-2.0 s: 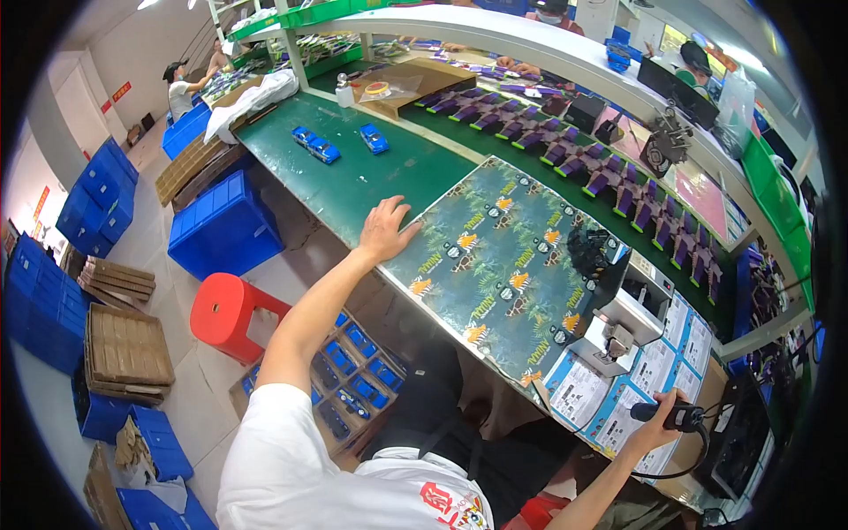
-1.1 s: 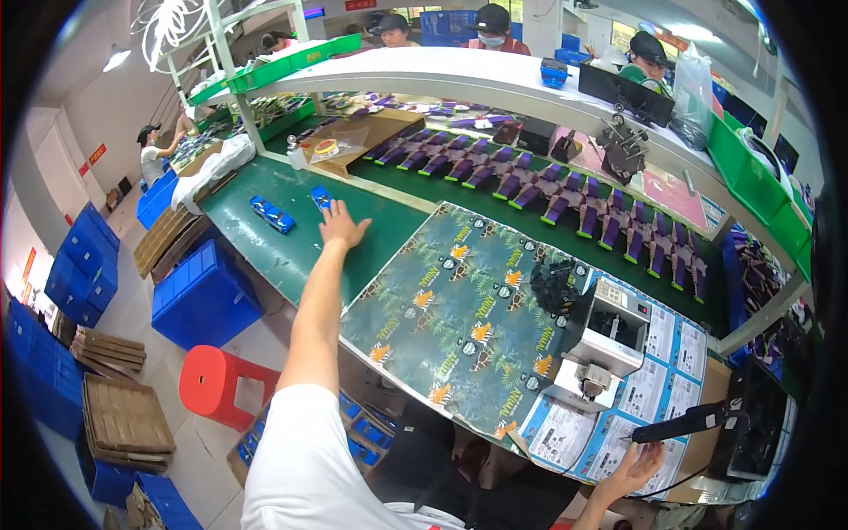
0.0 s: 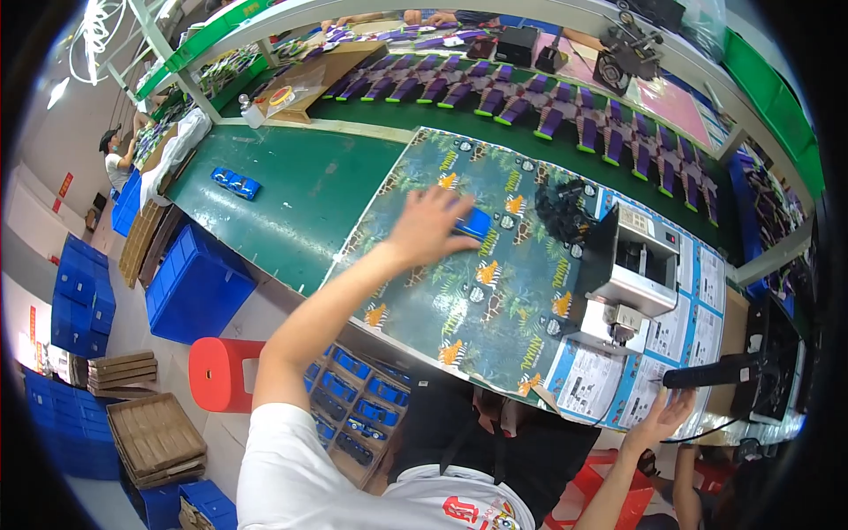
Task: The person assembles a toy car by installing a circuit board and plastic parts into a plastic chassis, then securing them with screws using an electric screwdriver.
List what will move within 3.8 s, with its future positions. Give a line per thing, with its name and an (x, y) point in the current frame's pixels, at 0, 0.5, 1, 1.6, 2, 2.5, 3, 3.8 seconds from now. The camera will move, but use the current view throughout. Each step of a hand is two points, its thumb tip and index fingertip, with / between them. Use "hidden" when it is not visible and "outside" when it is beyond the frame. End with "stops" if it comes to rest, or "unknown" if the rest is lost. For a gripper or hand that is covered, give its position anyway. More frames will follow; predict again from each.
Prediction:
blue toy car body: (466, 220) (358, 183) (535, 273) (391, 261) (488, 354) (489, 360) (492, 365) (495, 367)
black plastic car chassis plate: hidden hidden hidden (387, 256) (482, 340) (487, 346) (489, 351) (489, 355)
left hand: (474, 245)/(471, 199) (365, 205)/(356, 165) (533, 301)/(532, 253) (349, 216)/(403, 244) (457, 299)/(505, 321) (456, 303)/(509, 327) (458, 305)/(510, 328) (469, 311)/(511, 326)
right hand: (663, 394)/(691, 385) (661, 397)/(683, 387) (657, 393)/(680, 384) (679, 407)/(696, 400) (522, 411)/(547, 389) (511, 412)/(517, 394) (530, 373)/(530, 349) (512, 350)/(532, 325)

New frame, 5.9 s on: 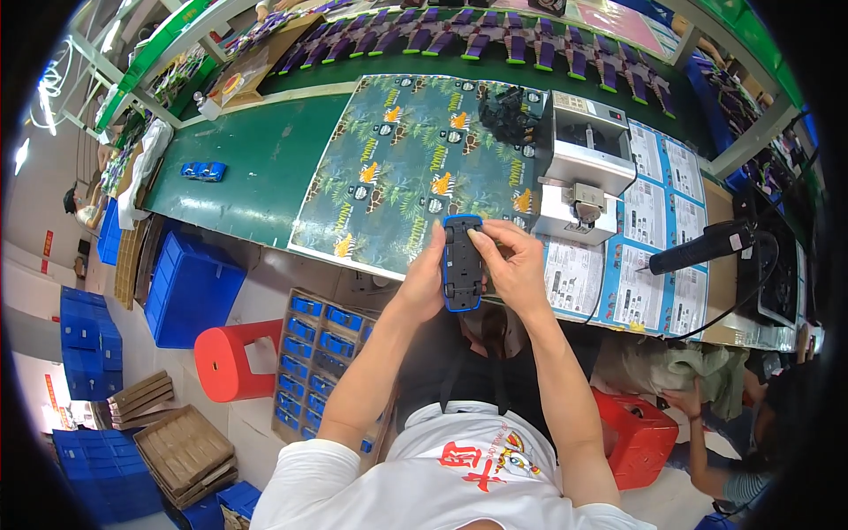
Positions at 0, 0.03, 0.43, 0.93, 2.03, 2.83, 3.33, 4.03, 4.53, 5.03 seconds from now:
blue toy car body: (462, 262) (461, 263) (461, 263) (460, 266) (459, 264) (459, 264) (483, 281) (523, 317) (536, 318) (539, 317)
black electric screwdriver: (701, 249) (701, 249) (701, 249) (701, 249) (701, 249) (700, 243) (697, 243) (670, 318) (673, 348) (675, 339)
black plastic car chassis plate: (462, 264) (461, 264) (461, 265) (460, 267) (459, 265) (459, 265) (483, 283) (527, 318) (542, 318) (544, 318)
left hand: (431, 224)/(477, 234) (431, 225)/(476, 234) (429, 227)/(473, 232) (426, 228)/(472, 233) (419, 223)/(476, 239) (467, 242)/(476, 242) (494, 264)/(500, 259) (543, 303)/(545, 283) (557, 313)/(556, 278) (559, 311)/(557, 275)
right hand: (474, 238)/(478, 233) (474, 239)/(479, 232) (476, 240)/(485, 237) (475, 235)/(479, 235) (503, 265)/(494, 232) (743, 251)/(720, 213) (742, 249)/(705, 214) (716, 388)/(682, 300) (693, 387)/(675, 321) (709, 364)/(682, 322)

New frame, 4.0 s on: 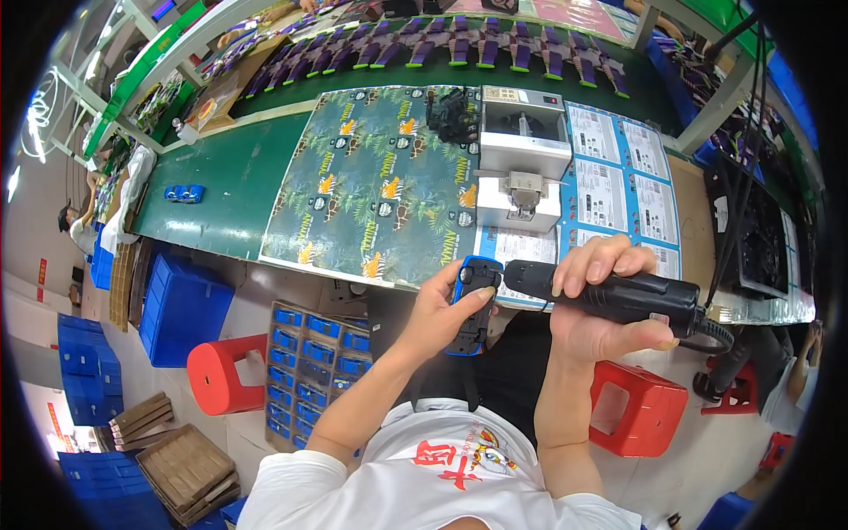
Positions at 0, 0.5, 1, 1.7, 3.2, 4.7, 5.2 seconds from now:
blue toy car body: (472, 306) (483, 306) (487, 305) (462, 284) (469, 261) (481, 316) (489, 321)
black electric screwdriver: (603, 291) (601, 322) (609, 313) (643, 145) (569, 335) (646, 170) (646, 170)
black plastic car chassis plate: (476, 307) (490, 306) (492, 306) (463, 284) (476, 259) (490, 311) (495, 316)
left hand: (490, 291)/(492, 272) (505, 300)/(502, 266) (507, 299)/(503, 263) (470, 283)/(471, 242) (489, 262)/(470, 211) (433, 288)/(490, 269) (456, 286)/(502, 281)
right hand: (673, 367)/(620, 272) (634, 365)/(612, 295) (659, 339)/(625, 296) (701, 124)/(678, 126) (586, 345)/(573, 305) (481, 306)/(511, 278) (487, 310)/(513, 283)

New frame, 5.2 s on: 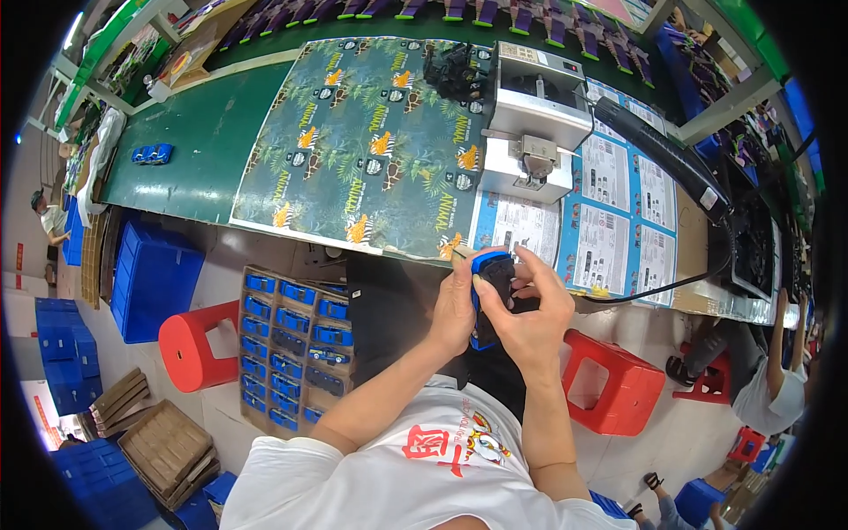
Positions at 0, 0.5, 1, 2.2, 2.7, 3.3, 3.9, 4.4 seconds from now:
blue toy car body: (488, 297) (467, 279) (446, 265) (454, 278) (457, 278) (464, 286) (461, 292) (466, 306)
black plastic car chassis plate: (496, 291) (469, 279) (469, 281) (494, 216) stops
small axle with toy wheels: hidden hidden hidden (451, 249) (456, 251) (468, 269) (463, 266) (471, 294)
left hand: (452, 257)/(499, 252) (423, 246)/(477, 238) (413, 265)/(452, 231) (467, 265)/(464, 245) (472, 266)/(471, 243) (478, 278)/(477, 254) (475, 282)/(481, 265) (481, 307)/(484, 278)
right hand: (488, 285)/(517, 257) (474, 327)/(508, 285) (474, 318)/(502, 284) (519, 266)/(532, 247) (502, 268)/(509, 257) (507, 275)/(511, 265) (507, 279)/(511, 268) (494, 298)/(500, 281)

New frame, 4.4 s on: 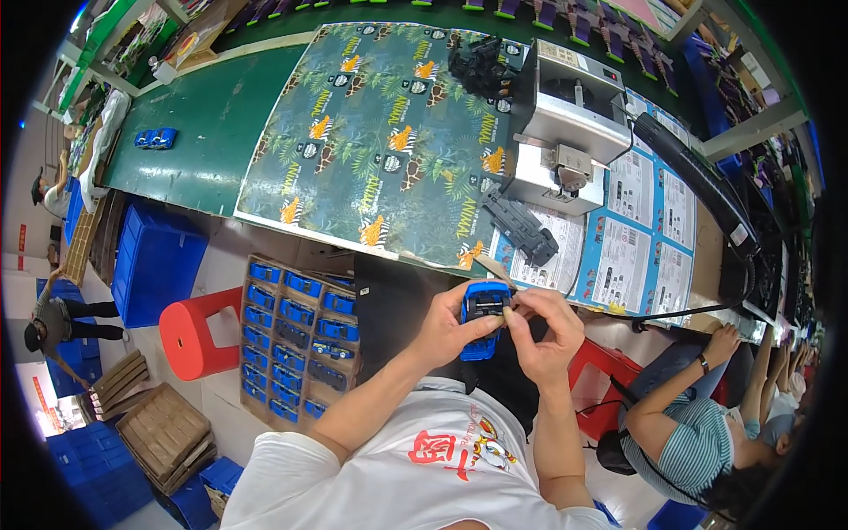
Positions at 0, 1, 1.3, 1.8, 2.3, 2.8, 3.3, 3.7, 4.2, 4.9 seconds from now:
blue toy car body: (484, 318) (484, 314) (476, 310) (476, 311) (483, 326) (486, 348) (489, 356) (487, 355) (482, 364) (479, 361)
small axle with toy wheels: (490, 306) (515, 331) (507, 329) (495, 334) (497, 353) (501, 373) (504, 383) (499, 383) (511, 375) (483, 341)
left hand: (499, 320)/(503, 290) (495, 327)/(491, 294) (485, 322)/(479, 288) (483, 326)/(479, 289) (486, 343)/(487, 303) (488, 364)/(492, 332) (490, 370)/(495, 337) (490, 370)/(498, 344) (496, 368)/(501, 343) (491, 363)/(495, 337)
right hand: (513, 313)/(522, 297) (523, 322)/(528, 305) (515, 319)/(518, 303) (504, 320)/(497, 304) (503, 338)/(493, 320) (502, 366)/(499, 344) (504, 372)/(501, 355) (502, 374)/(498, 352) (514, 369)/(512, 346) (499, 343)/(506, 331)

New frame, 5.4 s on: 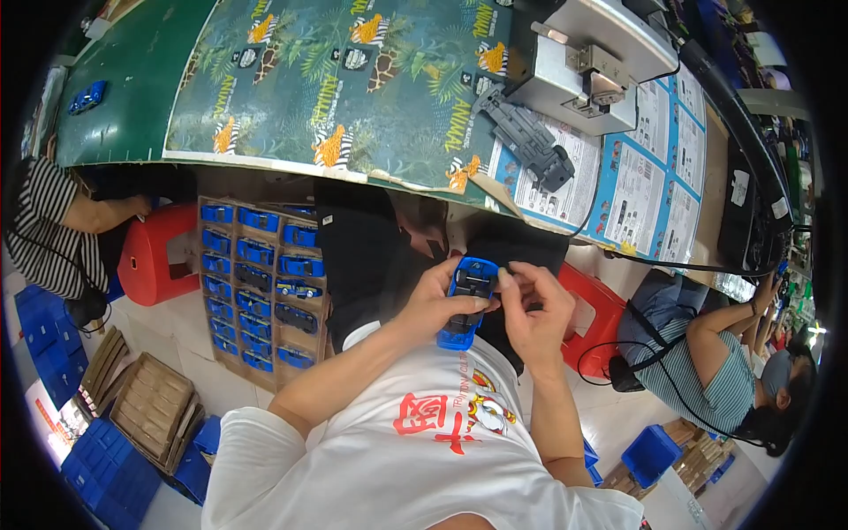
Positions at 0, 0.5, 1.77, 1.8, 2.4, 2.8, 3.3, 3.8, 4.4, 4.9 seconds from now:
blue toy car body: (466, 302) (453, 298) (435, 272) (435, 271) (435, 266) (445, 268) (449, 262) (455, 271) (451, 272) (435, 261)
black plastic car chassis plate: (525, 138) (520, 139) (517, 255) (517, 256) (515, 253) (506, 141) (496, 130) stops
small axle with toy wheels: (477, 280) (457, 271) (427, 238) (427, 238) (426, 232) (439, 234) (445, 229) (455, 242) (451, 242) (427, 228)
left hand: (484, 304)/(487, 274) (471, 297)/(471, 263) (445, 254)/(445, 231) (444, 252)/(444, 230) (443, 244)/(441, 222) (454, 249)/(454, 228) (459, 242)/(459, 222) (471, 256)/(466, 228) (469, 257)/(465, 231) (446, 239)/(443, 218)
right hand: (508, 275)/(514, 267) (531, 181)/(558, 147) (511, 303)/(538, 272) (510, 303)/(537, 273) (508, 301)/(535, 273) (511, 193)/(542, 163) (482, 304)/(484, 278) (468, 308)/(463, 290) (543, 266)/(551, 246) (505, 174)/(530, 145)

